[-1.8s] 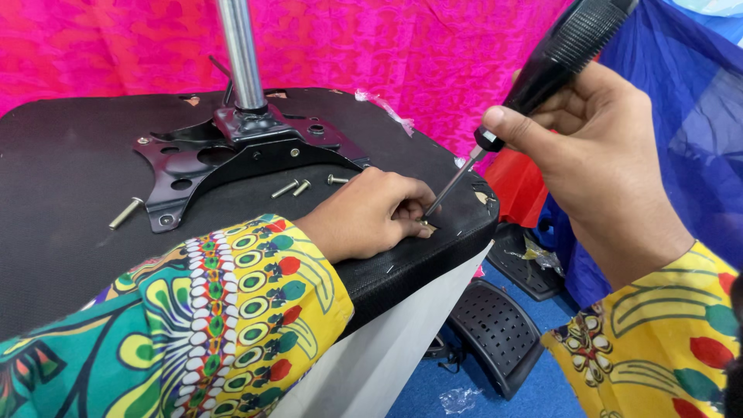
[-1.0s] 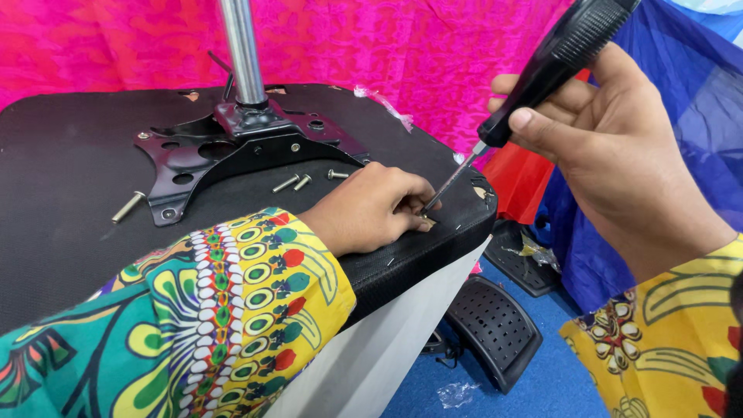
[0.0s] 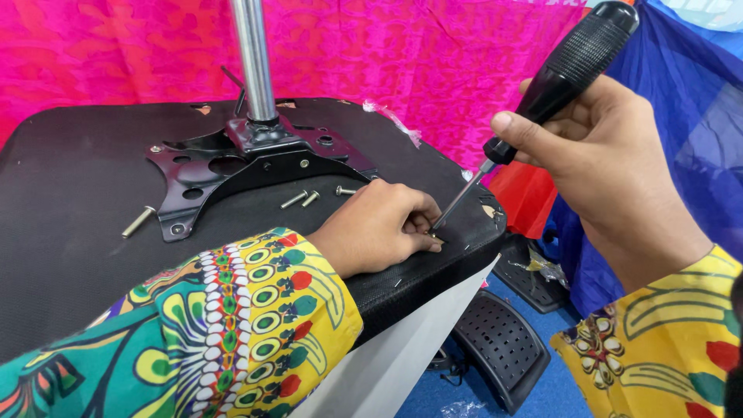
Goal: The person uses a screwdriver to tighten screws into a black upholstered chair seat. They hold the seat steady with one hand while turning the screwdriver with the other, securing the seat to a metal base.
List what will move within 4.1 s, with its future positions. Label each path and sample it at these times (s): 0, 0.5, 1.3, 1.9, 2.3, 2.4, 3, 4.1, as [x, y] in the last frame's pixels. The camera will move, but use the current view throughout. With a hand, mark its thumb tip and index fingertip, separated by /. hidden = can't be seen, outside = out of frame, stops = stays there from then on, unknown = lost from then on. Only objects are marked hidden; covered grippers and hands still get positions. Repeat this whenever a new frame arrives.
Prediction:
black-handled screwdriver: [529, 113] [516, 102] [518, 109] [514, 110] [510, 110] [512, 109] [516, 109] [510, 111]
left hand: [437, 250]/[434, 223] [433, 246]/[438, 226] [430, 249]/[433, 225] [429, 250]/[428, 226] [428, 251]/[433, 226] [427, 250]/[432, 227] [423, 248]/[430, 229] [420, 247]/[431, 232]
right hand: [503, 124]/[513, 95] [497, 123]/[503, 78] [515, 119]/[514, 64] [497, 123]/[527, 67] [490, 121]/[499, 98] [495, 122]/[496, 96] [503, 122]/[511, 80] [504, 132]/[527, 65]

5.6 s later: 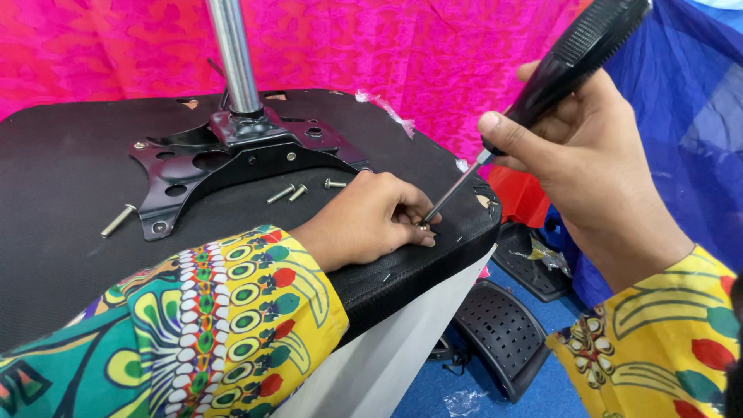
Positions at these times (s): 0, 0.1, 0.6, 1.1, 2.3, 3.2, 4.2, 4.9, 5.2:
black-handled screwdriver: [527, 104] [527, 103] [517, 97] [522, 97] [533, 109] [519, 102] [518, 99] [545, 113] [563, 128]
right hand: [493, 124]/[520, 76] [498, 118]/[519, 74] [498, 116]/[502, 96] [503, 105]/[534, 65] [501, 114]/[539, 78] [503, 111]/[542, 45] [488, 114]/[516, 55] [526, 111]/[538, 91] [562, 105]/[560, 117]

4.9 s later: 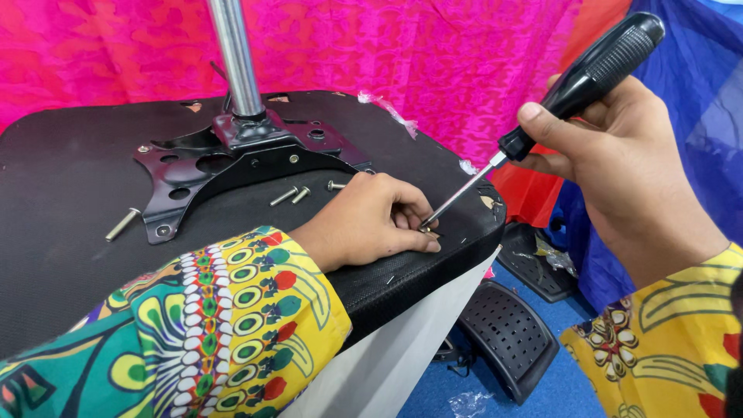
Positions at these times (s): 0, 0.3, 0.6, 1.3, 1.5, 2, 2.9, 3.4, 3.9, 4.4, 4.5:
black-handled screwdriver: [549, 113] [568, 127] [569, 153] [569, 115] [558, 113] [537, 93] [507, 86] [507, 89] [517, 93] [506, 89] [508, 91]
left hand: [436, 248]/[430, 229] [437, 243]/[429, 227] [433, 242]/[435, 223] [439, 244]/[423, 205] [436, 248]/[429, 218] [435, 246]/[428, 226] [433, 248]/[432, 233] [435, 249]/[426, 235] [434, 249]/[419, 236] stops
right hand: [530, 111]/[542, 90] [567, 104]/[565, 117] [577, 135]/[570, 149] [568, 116]/[598, 70] [550, 116]/[581, 63] [525, 103]/[575, 21] [492, 112]/[520, 33] [486, 111]/[515, 50] [488, 105]/[525, 31] [492, 107]/[510, 38] [493, 103]/[511, 37]

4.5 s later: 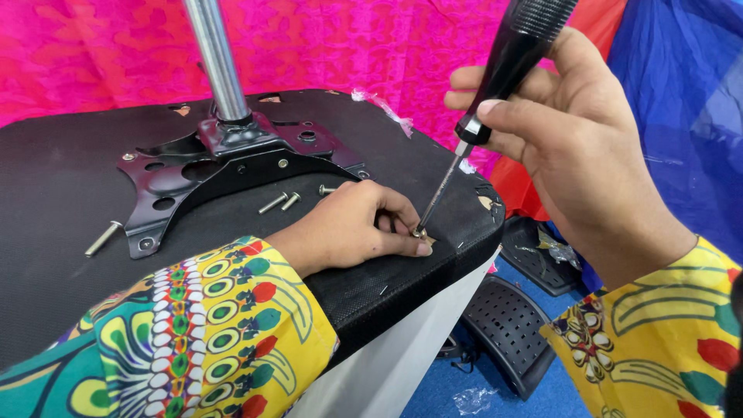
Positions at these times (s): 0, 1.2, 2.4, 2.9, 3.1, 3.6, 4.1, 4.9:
right hand: [478, 102]/[495, 31] [473, 102]/[497, 31] [475, 97]/[510, 42] [497, 89]/[513, 32] [468, 97]/[499, 39] [466, 96]/[491, 47] [480, 96]/[515, 45] [473, 92]/[509, 47]

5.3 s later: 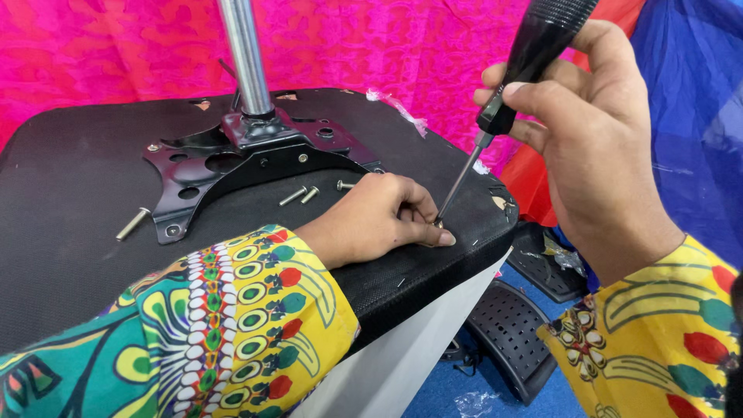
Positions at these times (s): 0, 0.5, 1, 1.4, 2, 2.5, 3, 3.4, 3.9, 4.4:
black-handled screwdriver: [515, 79] [543, 90] [514, 78] [532, 83] [511, 74] [509, 73] [525, 79] [530, 80] [523, 82] [521, 80]
right hand: [516, 94]/[545, 41] [525, 91]/[548, 37] [518, 81]/[531, 27] [511, 87]/[537, 24] [516, 81]/[530, 30] [496, 87]/[515, 40] [493, 88]/[506, 46] [510, 88]/[525, 27] [511, 94]/[537, 42] [509, 92]/[539, 39]

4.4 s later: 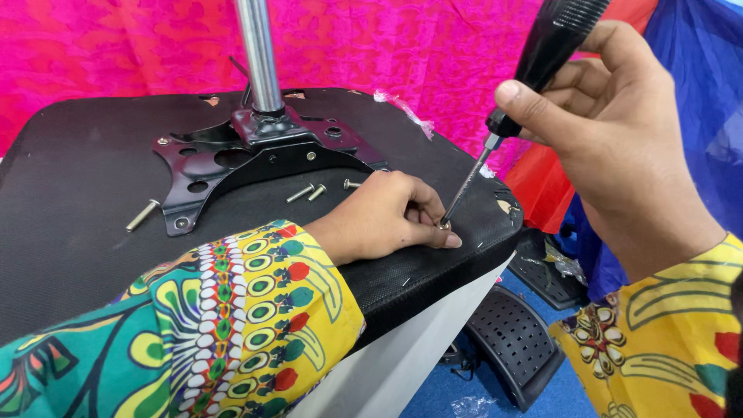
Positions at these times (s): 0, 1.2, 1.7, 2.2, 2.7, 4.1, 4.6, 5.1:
black-handled screwdriver: [527, 81] [522, 76] [521, 73] [523, 70] [531, 73] [577, 118] [530, 181] [528, 189]
silver screw: [443, 225] [441, 228] [442, 226] [441, 227] [436, 227] hidden [401, 196] [398, 188]
left hand: [454, 247]/[435, 234] [451, 252]/[437, 238] [452, 251]/[440, 239] [453, 253]/[439, 238] [453, 252]/[437, 241] [446, 185]/[405, 214] [429, 164]/[396, 199] [418, 193]/[396, 197]
right hand: [516, 94]/[546, 41] [521, 87]/[548, 23] [507, 83]/[540, 43] [521, 75]/[536, 31] [522, 87]/[554, 18] [561, 117]/[585, 98] [518, 168]/[542, 170] [541, 174]/[538, 186]

